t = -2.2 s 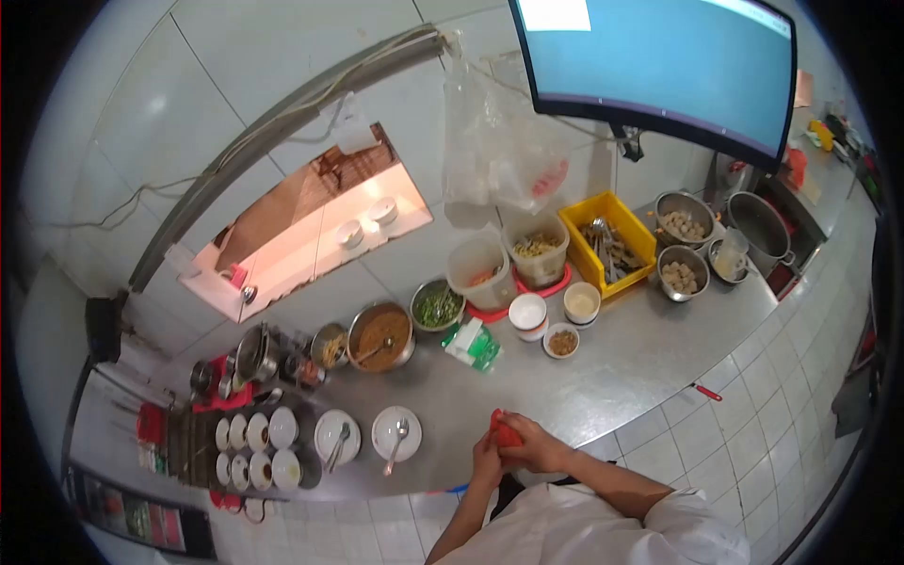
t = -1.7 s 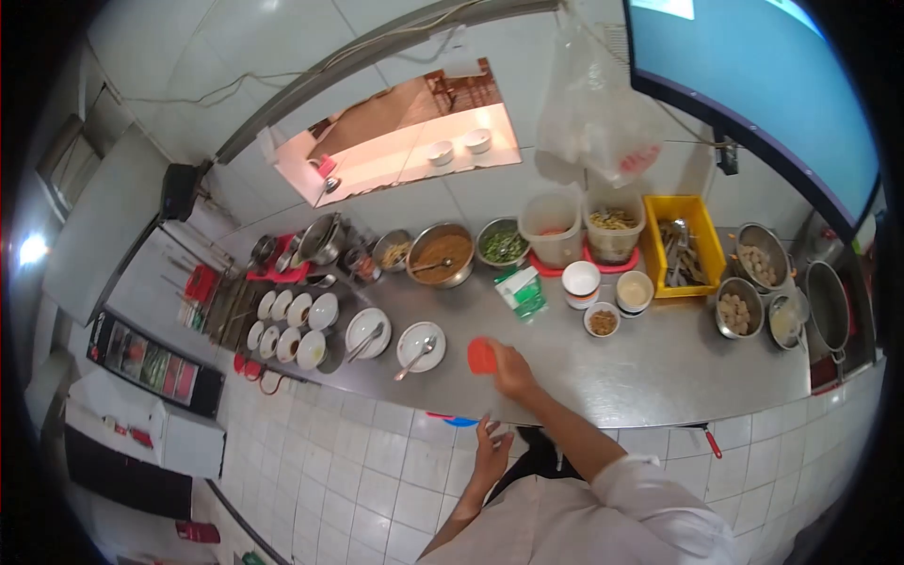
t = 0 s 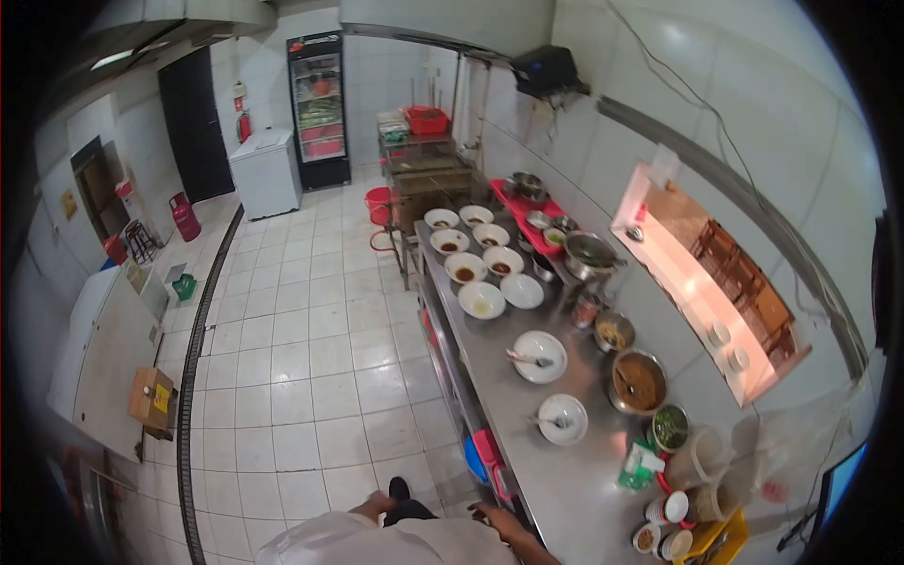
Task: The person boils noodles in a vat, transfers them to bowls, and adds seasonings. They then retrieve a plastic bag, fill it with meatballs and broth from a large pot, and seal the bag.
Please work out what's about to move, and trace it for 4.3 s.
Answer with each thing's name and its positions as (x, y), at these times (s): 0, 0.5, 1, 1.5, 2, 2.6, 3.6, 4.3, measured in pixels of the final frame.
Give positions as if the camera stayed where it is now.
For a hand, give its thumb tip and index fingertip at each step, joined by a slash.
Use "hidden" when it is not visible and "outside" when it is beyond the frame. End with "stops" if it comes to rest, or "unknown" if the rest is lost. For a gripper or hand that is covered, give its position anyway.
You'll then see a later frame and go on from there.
left hand: (393, 500)/(385, 496) (310, 475)/(308, 479) (308, 402)/(311, 411) (299, 348)/(297, 353) (293, 267)/(290, 272) (370, 156)/(373, 159) (414, 120)/(414, 123) (421, 130)/(424, 127)
right hand: (483, 520)/(477, 504) (462, 485)/(466, 482) (415, 410)/(421, 414) (374, 318)/(376, 321) (398, 211)/(406, 205) (434, 184)/(438, 186) (394, 139)/(396, 145) (399, 139)/(400, 141)

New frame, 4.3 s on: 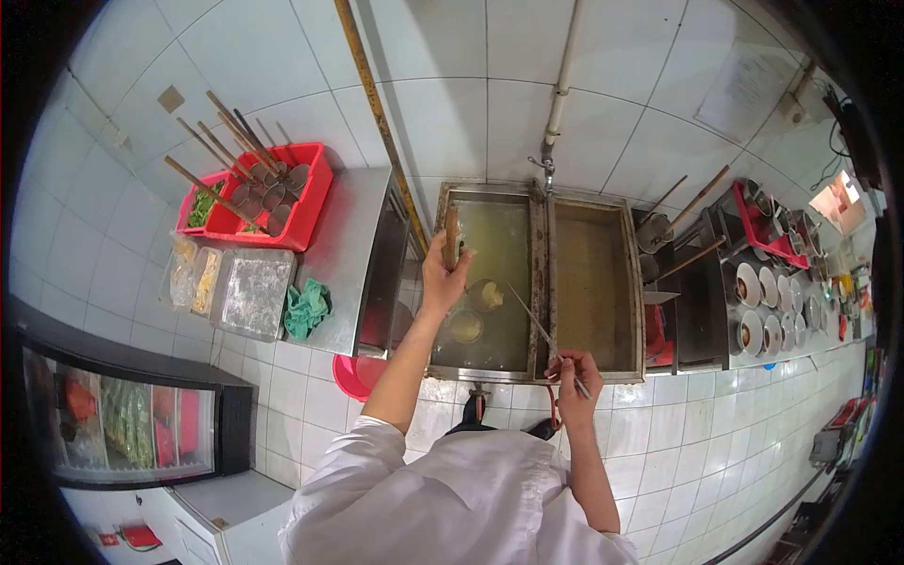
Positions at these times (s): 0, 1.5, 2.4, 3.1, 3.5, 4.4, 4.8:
wooden-handled noodle strainer: (486, 295) (485, 308) (497, 318) (495, 326) (487, 312) stops
long thin stirring stick: (548, 340) (506, 370) (496, 369) (516, 347) (546, 358) (613, 381) (637, 403)
left hand: (466, 247)/(455, 230) (461, 275)/(458, 279) (473, 298)/(472, 306) (483, 298)/(477, 313) (471, 306)/(468, 308) (480, 267)/(478, 274) (487, 275)/(485, 259)
right hand: (567, 354)/(560, 353) (523, 366)/(522, 366) (509, 355)/(507, 358) (522, 343)/(523, 345) (547, 329)/(545, 330) (643, 395)/(635, 393) (660, 424)/(655, 421)

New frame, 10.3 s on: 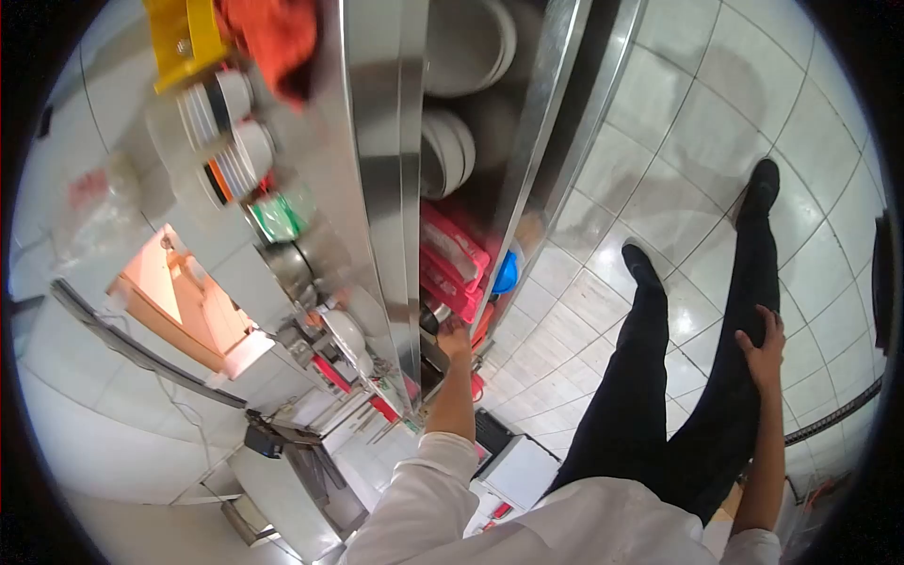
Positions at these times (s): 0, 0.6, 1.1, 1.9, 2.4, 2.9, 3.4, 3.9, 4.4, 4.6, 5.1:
pink perforated plastic basket: (449, 287) (449, 287) (444, 287) (461, 300) (452, 292) (459, 307) stops
clear plastic bag: hidden hidden hidden hidden hidden (452, 253) (453, 280) (486, 284) (490, 364) (460, 424) (364, 534)
left hand: (457, 313)/(455, 311) (425, 283)/(421, 278) (456, 308)/(456, 297) (460, 285)/(435, 263) (428, 274)/(417, 269) (447, 255)/(443, 252) (451, 286)/(446, 278) (472, 262)/(459, 250) (444, 330)/(468, 325) (392, 381)/(421, 374) (311, 491)/(327, 478)
right hand: (740, 334)/(760, 304) (563, 323)/(554, 311) (482, 309)/(481, 303) (504, 319)/(500, 311) (492, 315)/(490, 307) (483, 312)/(471, 301) (462, 277)/(466, 274) (498, 296)/(499, 297) (529, 372)/(523, 373) (526, 444)/(518, 433) outside/(345, 549)

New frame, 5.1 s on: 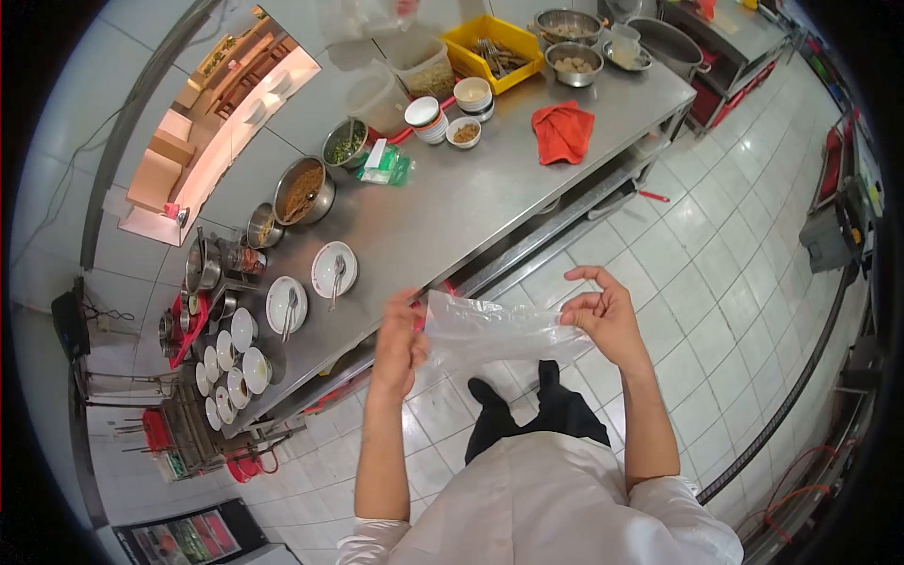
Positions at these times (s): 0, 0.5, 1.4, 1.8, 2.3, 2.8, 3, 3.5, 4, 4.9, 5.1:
clear plastic bag: (497, 333) (509, 293) (418, 346) (392, 374) (342, 405) (268, 451) (263, 469) (233, 468) (217, 435) (211, 442) (202, 444)
left hand: (403, 304)/(420, 304) (429, 307)/(426, 304) (393, 340)/(389, 353) (341, 379)/(375, 365) (342, 401)/(346, 403) (269, 450)/(277, 453) (255, 468)/(263, 467) (229, 455)/(240, 462) (214, 428)/(217, 431) (222, 454)/(218, 448) (206, 454)/(201, 450)
right hand: (562, 318)/(564, 277) (576, 284)/(580, 221) (464, 304)/(482, 293) (409, 376)/(407, 370) (346, 395)/(347, 394) (268, 454)/(271, 450) (253, 458)/(262, 459) (231, 464)/(224, 457) (211, 430)/(210, 426) (208, 438)/(199, 434) (201, 425)/(194, 422)

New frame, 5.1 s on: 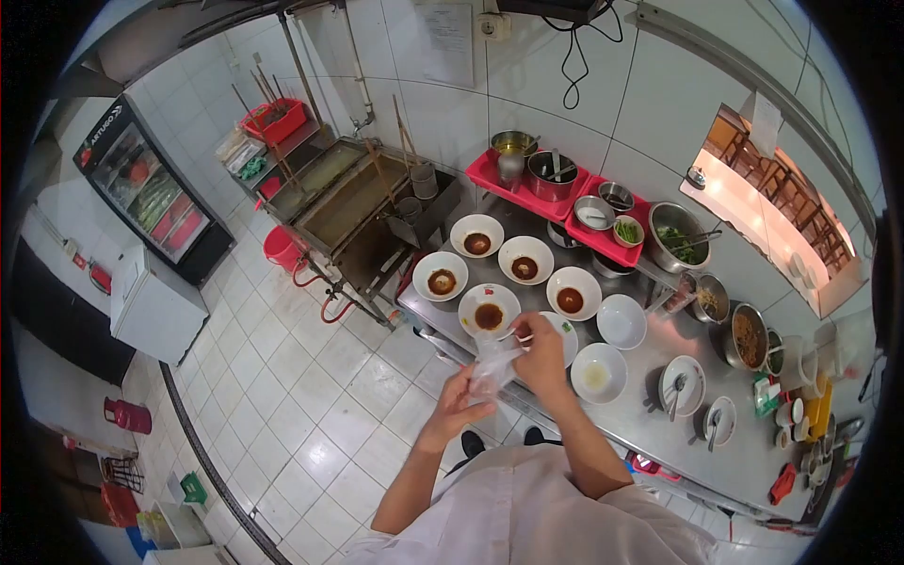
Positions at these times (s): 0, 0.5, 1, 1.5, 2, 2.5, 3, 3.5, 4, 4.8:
clear plastic bag: (493, 367) (493, 346) (530, 334) (524, 241) (473, 150) (475, 139) (498, 152) (502, 142) (488, 135) (508, 190)
small metal oil ladle: hidden hidden (526, 145) (526, 145) (521, 141) (515, 138) (525, 119) (496, 80) (521, 131) (529, 126)
left hand: (491, 393)/(493, 380) (474, 370)/(474, 371) (508, 341)/(525, 330) (510, 244)/(514, 231) (456, 149)/(462, 137) (461, 134)/(463, 127) (485, 139)/(484, 144) (490, 127)/(494, 127) (475, 130)/(484, 121) (495, 183)/(510, 174)
right hand: (517, 343)/(520, 330) (512, 359)/(500, 335) (553, 340)/(555, 334) (593, 185)/(589, 176) (529, 145)/(531, 144) (529, 135)/(535, 135) (556, 122)/(554, 129) (534, 102)/(530, 106) (546, 133)/(549, 138) (617, 184)/(621, 180)

